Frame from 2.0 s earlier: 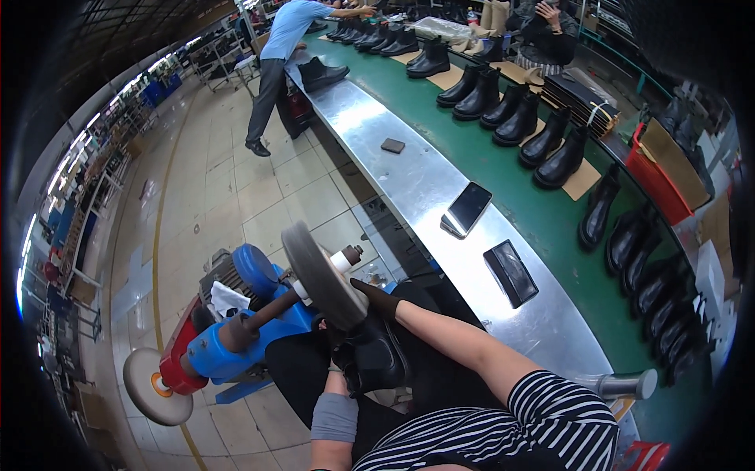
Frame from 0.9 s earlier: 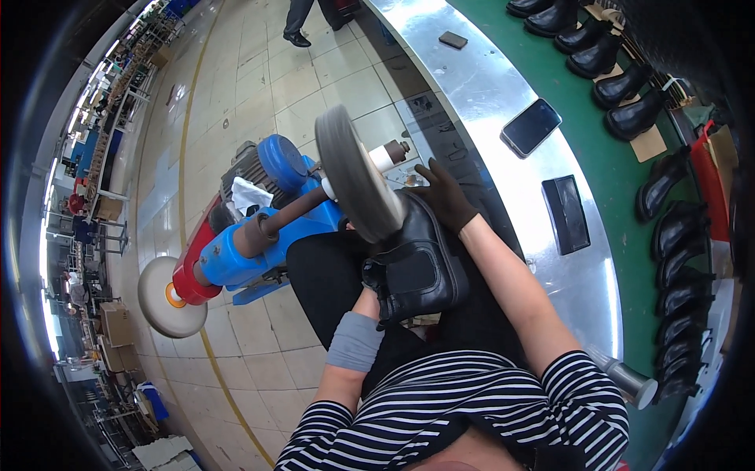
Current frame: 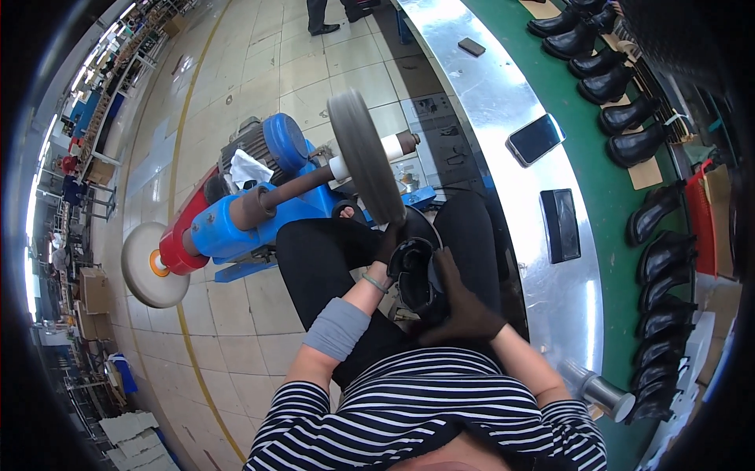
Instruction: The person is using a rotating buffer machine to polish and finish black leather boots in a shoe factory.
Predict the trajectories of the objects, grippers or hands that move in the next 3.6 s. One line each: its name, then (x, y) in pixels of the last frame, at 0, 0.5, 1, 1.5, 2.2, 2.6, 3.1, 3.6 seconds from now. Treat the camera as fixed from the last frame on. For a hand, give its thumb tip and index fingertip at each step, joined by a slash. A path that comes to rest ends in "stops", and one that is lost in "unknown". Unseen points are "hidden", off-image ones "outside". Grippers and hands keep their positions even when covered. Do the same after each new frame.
black leather ankle boot: (418, 268) (425, 243) (426, 269) (388, 257) (435, 265) (412, 269) (397, 235) (398, 241)
left hand: (396, 218)/(412, 221) (377, 194)/(394, 188) (382, 217)/(397, 207) (336, 205)/(367, 199) (385, 247)/(407, 234) (397, 267)/(412, 257) (401, 238)/(408, 226) (386, 237)/(390, 222)
right hand: (427, 318)/(445, 249) (431, 258)/(414, 254) (441, 327)/(443, 263) (424, 294)/(395, 243) (495, 275)/(492, 243) (447, 241)/(444, 232) (412, 187)/(402, 190) (409, 196)/(402, 189)

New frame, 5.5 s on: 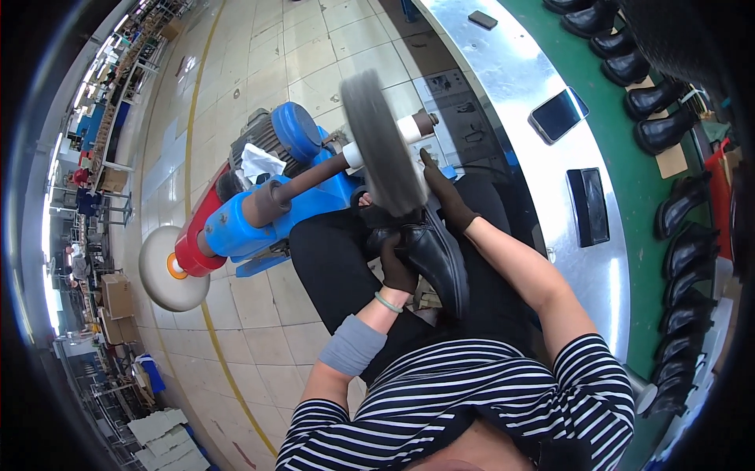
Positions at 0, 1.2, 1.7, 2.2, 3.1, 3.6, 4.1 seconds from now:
black leather ankle boot: (429, 257) (475, 270) (433, 237) (463, 223) (407, 220) (441, 229) (484, 243)
left hand: (395, 235)/(410, 228) (425, 228)/(432, 221) (446, 213)/(450, 199) (454, 204)/(450, 187) (398, 202)/(393, 190) (431, 215)/(422, 201) (411, 208)/(436, 191)
right hand: (428, 170)/(424, 155) (459, 243)/(464, 184) (426, 274)/(409, 248) (480, 246)/(468, 226) (420, 240)/(393, 230) (459, 259)/(442, 244) (499, 271)/(513, 230)

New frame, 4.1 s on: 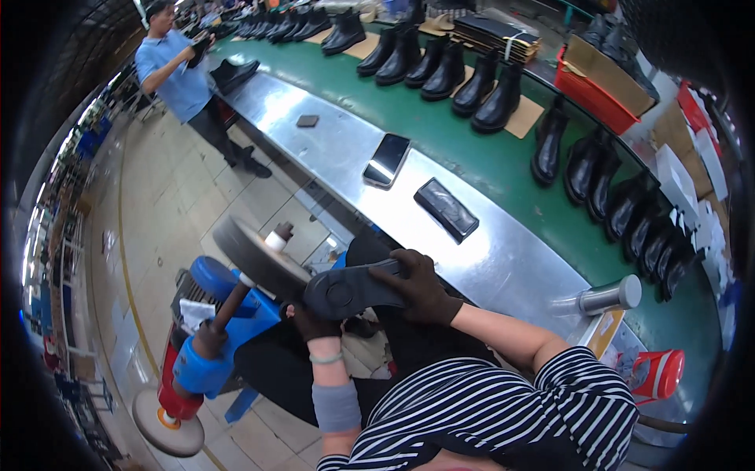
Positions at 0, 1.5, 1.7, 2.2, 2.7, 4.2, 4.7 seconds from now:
black leather ankle boot: (354, 291) (535, 127) stops
black rectangular polish block: (446, 210) (456, 178) (436, 180) (327, 293) hidden (398, 232) (445, 237)
left hand: (301, 295)/(313, 275) (352, 294)/(355, 285) (354, 290)/(360, 279) (335, 289)/(332, 282) (339, 293)/(338, 289) (363, 295)/(363, 280) (365, 307)/(360, 293)
right hand: (395, 305)/(376, 270) (455, 191)/(469, 157) (429, 195)/(439, 166) (334, 309)/(327, 283) (330, 314)/(328, 306) (390, 245)/(400, 211) (481, 140)/(471, 144)

